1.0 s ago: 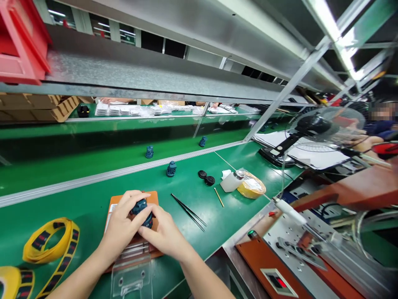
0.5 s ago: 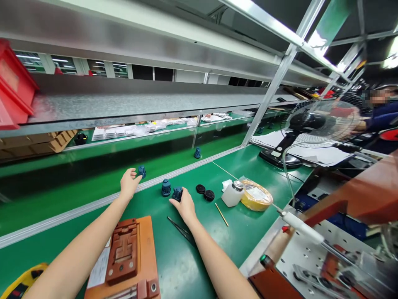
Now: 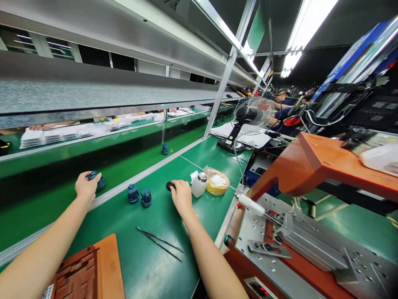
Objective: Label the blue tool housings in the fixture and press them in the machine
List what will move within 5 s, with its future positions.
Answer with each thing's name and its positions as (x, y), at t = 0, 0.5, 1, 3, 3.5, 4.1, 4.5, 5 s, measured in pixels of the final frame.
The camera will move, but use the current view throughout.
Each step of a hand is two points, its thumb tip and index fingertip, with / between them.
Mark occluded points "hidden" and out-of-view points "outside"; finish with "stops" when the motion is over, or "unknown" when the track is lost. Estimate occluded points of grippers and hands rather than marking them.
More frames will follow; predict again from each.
blue tool housing: (96, 179) (81, 218) (69, 279) outside (63, 290) stops
black round cap: (170, 186) (149, 186) (89, 273) hidden hidden hidden hidden hidden
black tweezers: (159, 242) (159, 242) (159, 242) (159, 242) (150, 244) (114, 261) outside outside
left hand: (99, 170)/(96, 170) (69, 214)/(74, 207) (58, 269)/(65, 256) unknown
right hand: (171, 187)/(169, 184) (148, 193)/(149, 181) (86, 295)/(82, 264) outside/(74, 266) (154, 247)/(161, 241) (121, 249)/(119, 249) outside outside

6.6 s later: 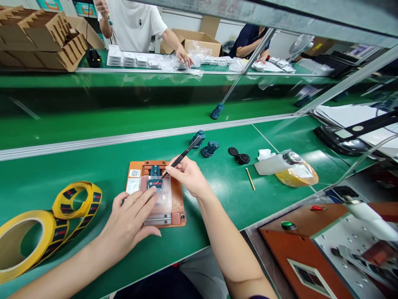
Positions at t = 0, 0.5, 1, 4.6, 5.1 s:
clear hinged fixture lid: (159, 201) (159, 201) (156, 258) (153, 252) (153, 252)
black tweezers: (178, 159) (194, 154) (204, 171) (210, 183) (210, 183)
left hand: (160, 225)/(158, 197) (160, 224)/(159, 188) (148, 255)/(160, 261) outside (67, 114)/(64, 110)
right hand: (165, 167)/(170, 166) (183, 157)/(185, 158) (198, 185)/(197, 171) unknown

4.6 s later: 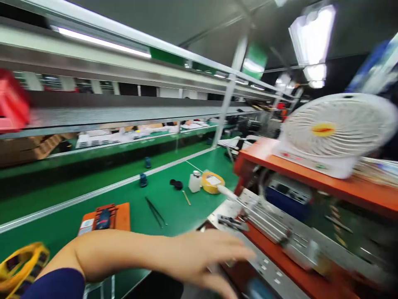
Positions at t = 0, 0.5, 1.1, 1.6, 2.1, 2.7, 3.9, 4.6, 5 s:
blue tool housing: (104, 218) (104, 218) (104, 219) (102, 217) (112, 232) (131, 230) (131, 234) (130, 234) (128, 241)
blue tool housing: hidden (4, 192) outside outside outside hidden hidden hidden hidden
small dark label with red lettering: (102, 222) (102, 222) (103, 222) (101, 221) (112, 238) (128, 233) hidden (135, 234) hidden
left hand: (230, 280)/(238, 246) (39, 184)/(37, 182) (14, 197)/outside (46, 230)/(52, 224) (105, 218)/(110, 209) (119, 224)/(125, 217) (130, 228)/(127, 233) (128, 220)/(131, 214) (130, 220)/(131, 218)

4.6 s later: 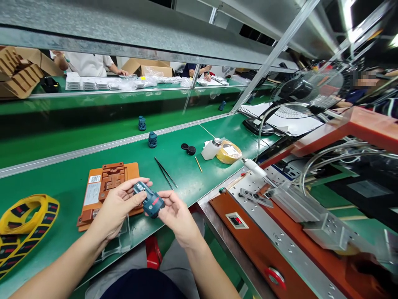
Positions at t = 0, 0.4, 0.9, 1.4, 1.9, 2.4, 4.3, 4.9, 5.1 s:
blue tool housing: (149, 200) (146, 207) (144, 211) (142, 201) (156, 188) (149, 190) (322, 293) outside outside
small dark label with red lettering: (155, 202) hidden hidden hidden (159, 193) hidden hidden outside outside
left hand: (149, 191)/(148, 180) (151, 190)/(150, 185) (153, 190)/(147, 196) (148, 180)/(145, 184) (151, 183)/(152, 167) (157, 187)/(149, 172) outside/(333, 288) outside outside
right hand: (159, 211)/(157, 196) (158, 202)/(148, 210) (151, 211)/(138, 215) (157, 201)/(142, 206) (153, 208)/(162, 183) (155, 209)/(157, 186) outside outside outside

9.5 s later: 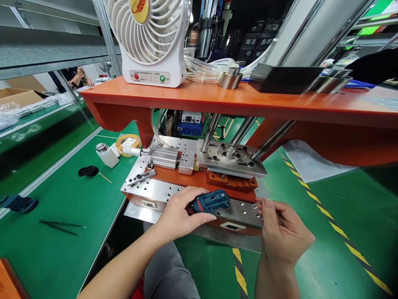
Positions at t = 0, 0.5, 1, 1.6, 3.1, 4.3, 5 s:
left hand: (216, 218)/(211, 194) (217, 219)/(211, 194) (217, 218)/(211, 194) (217, 217)/(212, 194) (212, 213)/(209, 194) stops

